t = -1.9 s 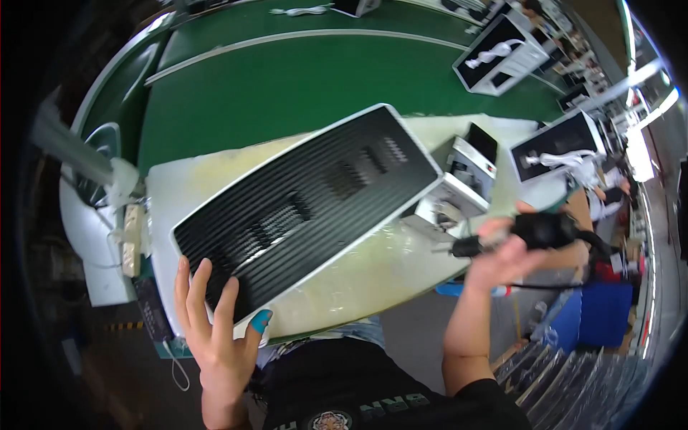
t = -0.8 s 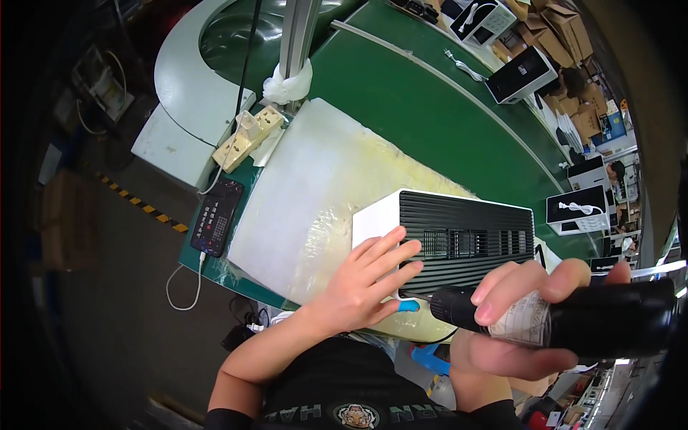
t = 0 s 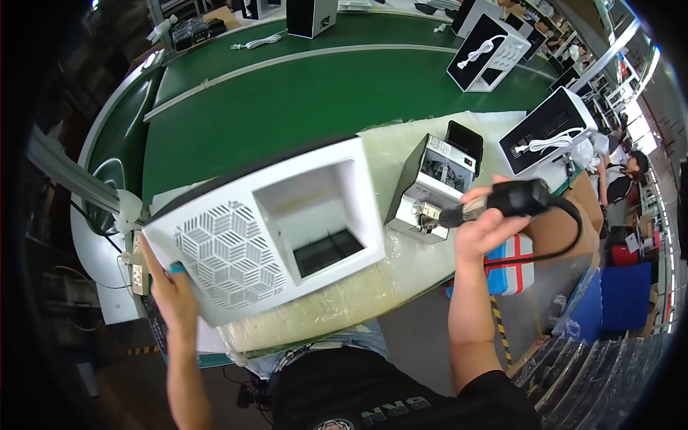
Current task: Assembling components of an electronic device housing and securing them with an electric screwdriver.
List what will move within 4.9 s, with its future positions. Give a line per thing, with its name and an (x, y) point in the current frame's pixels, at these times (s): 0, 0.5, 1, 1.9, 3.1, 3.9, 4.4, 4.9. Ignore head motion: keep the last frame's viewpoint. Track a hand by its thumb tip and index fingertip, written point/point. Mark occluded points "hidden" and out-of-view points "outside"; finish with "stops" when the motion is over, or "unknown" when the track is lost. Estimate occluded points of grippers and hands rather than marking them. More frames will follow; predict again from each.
black electric screwdriver: (495, 204) (569, 229) (520, 164) (537, 181) (213, 217) (298, 177) (519, 207) (487, 199)
white device housing with black grilles: (269, 231) (282, 319) (289, 297) (293, 290) (263, 309) (256, 302) (313, 279) (286, 283)
left hand: (173, 271)/(142, 238) (187, 296)/(195, 283) (345, 245)/(357, 212) (331, 240)/(335, 213) (253, 273)/(261, 253) (249, 252)/(257, 240) (421, 165)/(427, 157) (271, 272)/(271, 231)
right hand: (498, 210)/(524, 185) (616, 245)/(591, 172) (610, 193)/(554, 73) (557, 178)/(551, 139) (105, 318)/(242, 8) (387, 301)/outside (529, 209)/(556, 194) (492, 201)/(522, 178)

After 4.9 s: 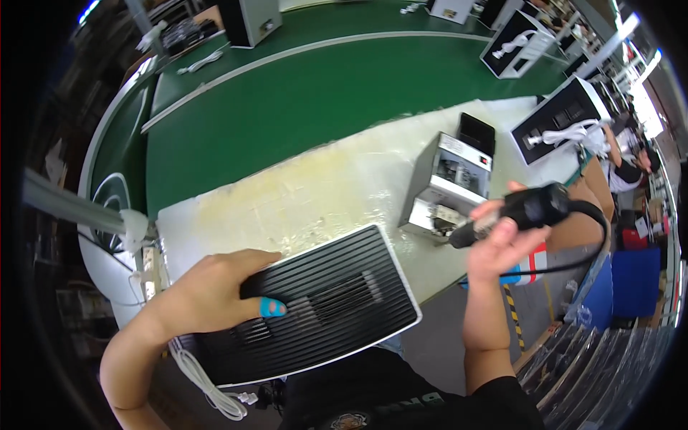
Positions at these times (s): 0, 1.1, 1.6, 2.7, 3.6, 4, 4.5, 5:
black electric screwdriver: (511, 215) (146, 281) (558, 209) (119, 329) (582, 280) (506, 216) (152, 374) (103, 340)
white device housing with black grilles: (301, 310) (266, 323) (295, 310) (303, 307) (310, 270) (313, 265) (318, 293) (318, 306)
left hand: (284, 300)/(282, 254) (199, 301)/(204, 280) (194, 334)/(187, 302) (252, 320)/(229, 299) (231, 323)/(214, 299) (220, 325)/(214, 299) (245, 322)/(231, 298) (257, 318)/(238, 293)
right hand: (517, 220)/(548, 192) (145, 332)/(151, 186) (577, 193)/(588, 169) (99, 384)/(95, 217) (611, 295)/(629, 214) (508, 222)/(538, 193) unknown

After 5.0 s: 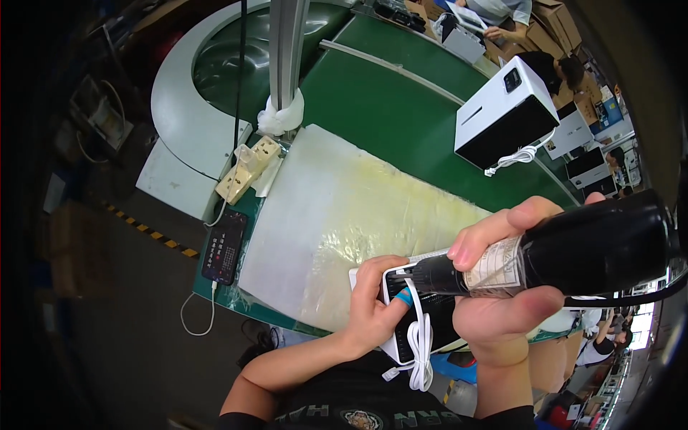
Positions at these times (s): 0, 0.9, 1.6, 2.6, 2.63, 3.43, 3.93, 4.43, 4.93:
black electric screwdriver: (532, 258) (586, 328) (563, 293) (557, 282) (556, 282) (572, 314) (580, 332) (598, 332) (588, 330)
white device housing with black grilles: (430, 310) (410, 271) (473, 99) (498, 133) stops
white device housing with black grilles: (505, 116) (505, 116) (505, 116) (533, 145) (535, 146) (351, 223) (359, 251) (389, 262) (390, 266)
left hand: (406, 294)/(402, 265) (337, 222)/(345, 218) (445, 41)/(469, 35) (555, 111)/(554, 104) (556, 112)/(555, 105) (269, 285)/(242, 263) (299, 295)/(259, 259) (472, 319)/(482, 309) (476, 320)/(481, 314)
right hand: (576, 301)/(537, 176) (600, 339)/(613, 307) (572, 304)/(577, 276) (569, 297)/(569, 273) (568, 296)/(568, 272) (576, 315)/(585, 313) (591, 337)/(599, 319) (621, 350)/(635, 306) (607, 347)/(615, 301)

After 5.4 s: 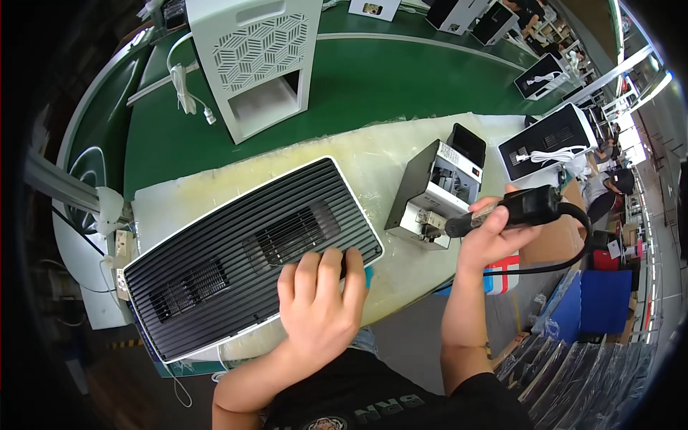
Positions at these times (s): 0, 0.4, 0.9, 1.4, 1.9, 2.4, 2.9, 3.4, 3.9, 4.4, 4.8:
black electric screwdriver: (503, 212) (523, 294) outside (242, 424) (531, 234) (504, 269) hidden (123, 414) (135, 410) (435, 241) (399, 282)
white device housing with black grilles: (253, 258) (259, 255) (261, 262) (260, 263) (252, 255) (257, 238) (249, 246) (238, 243) (240, 244) (266, 223) (248, 263)
left hand: (347, 282)/(346, 262) (268, 323)/(244, 301) (252, 321)/(246, 309) (254, 325)/(244, 308) (246, 324)/(241, 302) (228, 343)/(200, 324) (220, 347)/(194, 320) (214, 344)/(192, 323) (226, 339)/(198, 321) (214, 305)/(195, 289) (142, 292)/(126, 247)
right hand: (507, 209)/(533, 198) (529, 308)/(549, 234) unknown

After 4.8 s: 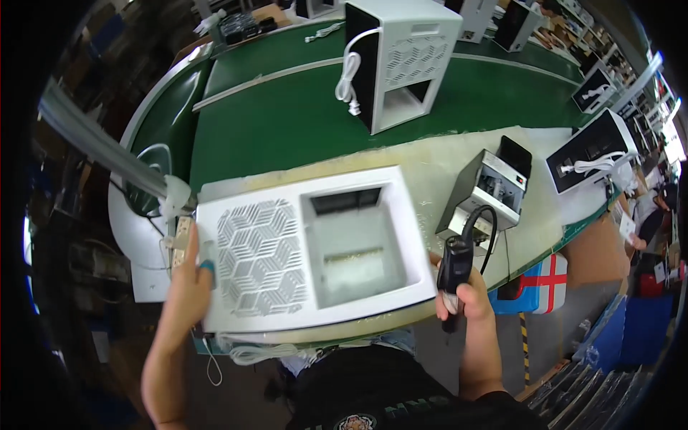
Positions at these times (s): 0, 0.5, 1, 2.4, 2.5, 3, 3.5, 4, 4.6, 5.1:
black electric screwdriver: (455, 277) (548, 223) (551, 206) (507, 223) (501, 229) (338, 219) (265, 201) (270, 176) (211, 200) (181, 195)
white device housing with black grilles: (314, 253) (295, 297) (302, 293) (302, 280) (297, 280) (279, 291) (272, 290) (275, 288) (269, 287) (264, 292)
left hand: (202, 269)/(192, 227) (225, 252)/(223, 254) (362, 253)/(374, 213) (332, 240)/(340, 217) (289, 255)/(296, 230) (272, 263)/(281, 240) (271, 263)/(282, 236) (271, 262)/(281, 239) (265, 255)/(271, 234) (196, 295)/(201, 259)
right hand: (464, 288)/(434, 260) (548, 224)/(579, 209) (594, 211)/(581, 141) (515, 222)/(545, 209) (502, 234)/(534, 213) (406, 354)/(391, 107) (230, 244)/(296, 77) (252, 183)/(292, 92) (179, 231)/(234, 99) (162, 226)/(195, 133)

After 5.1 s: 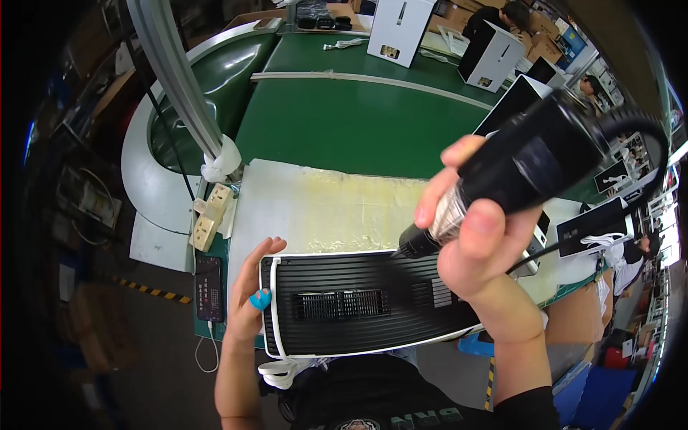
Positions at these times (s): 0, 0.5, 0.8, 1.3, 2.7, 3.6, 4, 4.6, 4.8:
black electric screwdriver: (489, 183) (569, 269) (564, 274) (433, 212) (558, 274) (327, 213) (311, 181) (590, 287) (583, 282)
white device housing with black grilles: (371, 303) (400, 270) (412, 267) (388, 289) (411, 265) (373, 305) (375, 318) (393, 256) (350, 216)
left hand: (274, 292)/(277, 246) (287, 295)/(277, 263) (322, 292)/(314, 262) (337, 289)/(331, 262) (309, 286)/(306, 257) (342, 290)/(335, 262) (330, 285)/(331, 265) (311, 268)/(317, 267) (287, 146)/(308, 124)
right hand: (499, 213)/(496, 126) (574, 265)/(589, 262) (575, 277)/(575, 257) (559, 208)/(452, 95) (557, 273)/(578, 266) (297, 269)/(344, 124) (268, 256)/(312, 143) (612, 297)/(620, 250) (603, 289)/(610, 249)

